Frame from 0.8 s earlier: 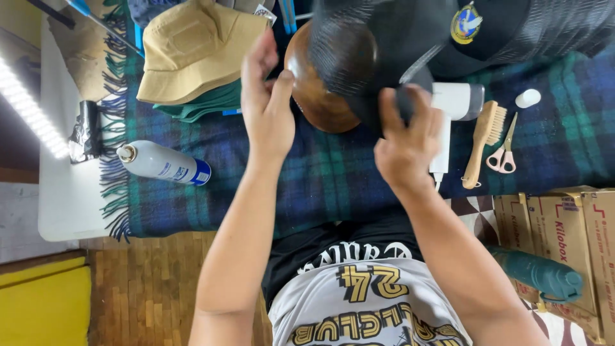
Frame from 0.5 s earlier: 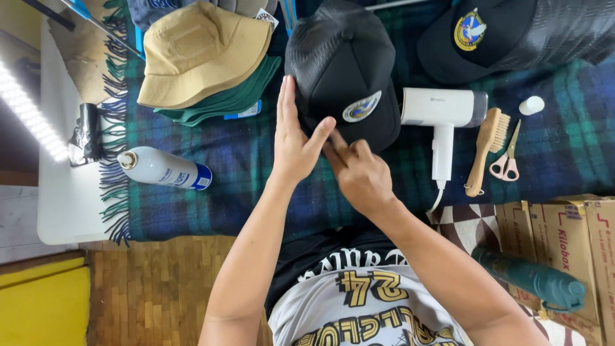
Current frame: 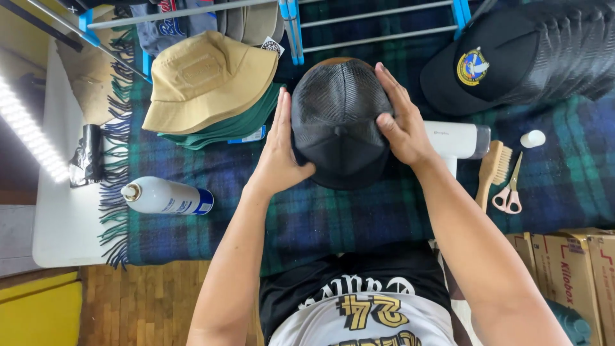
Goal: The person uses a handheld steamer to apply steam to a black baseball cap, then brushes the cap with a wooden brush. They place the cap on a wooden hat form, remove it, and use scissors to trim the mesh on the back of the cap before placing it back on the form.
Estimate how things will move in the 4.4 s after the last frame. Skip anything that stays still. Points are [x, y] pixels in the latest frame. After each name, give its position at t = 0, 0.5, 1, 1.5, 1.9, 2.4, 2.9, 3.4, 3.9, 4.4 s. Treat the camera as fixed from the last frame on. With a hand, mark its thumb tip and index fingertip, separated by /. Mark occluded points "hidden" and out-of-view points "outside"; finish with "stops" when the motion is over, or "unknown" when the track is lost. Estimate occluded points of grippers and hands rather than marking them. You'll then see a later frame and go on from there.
black mesh-back baseball cap with round logo: [340, 123] [346, 131] [336, 142] [331, 144] [336, 135] [338, 141] [331, 141] [332, 136] stops
left hand: [309, 165]/[288, 94] [331, 179]/[297, 82] [331, 175]/[303, 90] [312, 183]/[297, 115] [321, 129]/[310, 85] [338, 98]/[340, 73] [316, 80]/[321, 77] [293, 102]/[307, 90] [305, 195]/[304, 173] [303, 176]/[307, 191]
right hand: [378, 117]/[375, 71] [491, 63]/[408, 50] [441, 86]/[394, 51] [409, 83]/[369, 70] [360, 163]/[396, 100] [346, 114]/[356, 70] [374, 88]/[363, 77] [342, 132]/[373, 91] [447, 205]/[456, 192] [361, 184]/[375, 156]

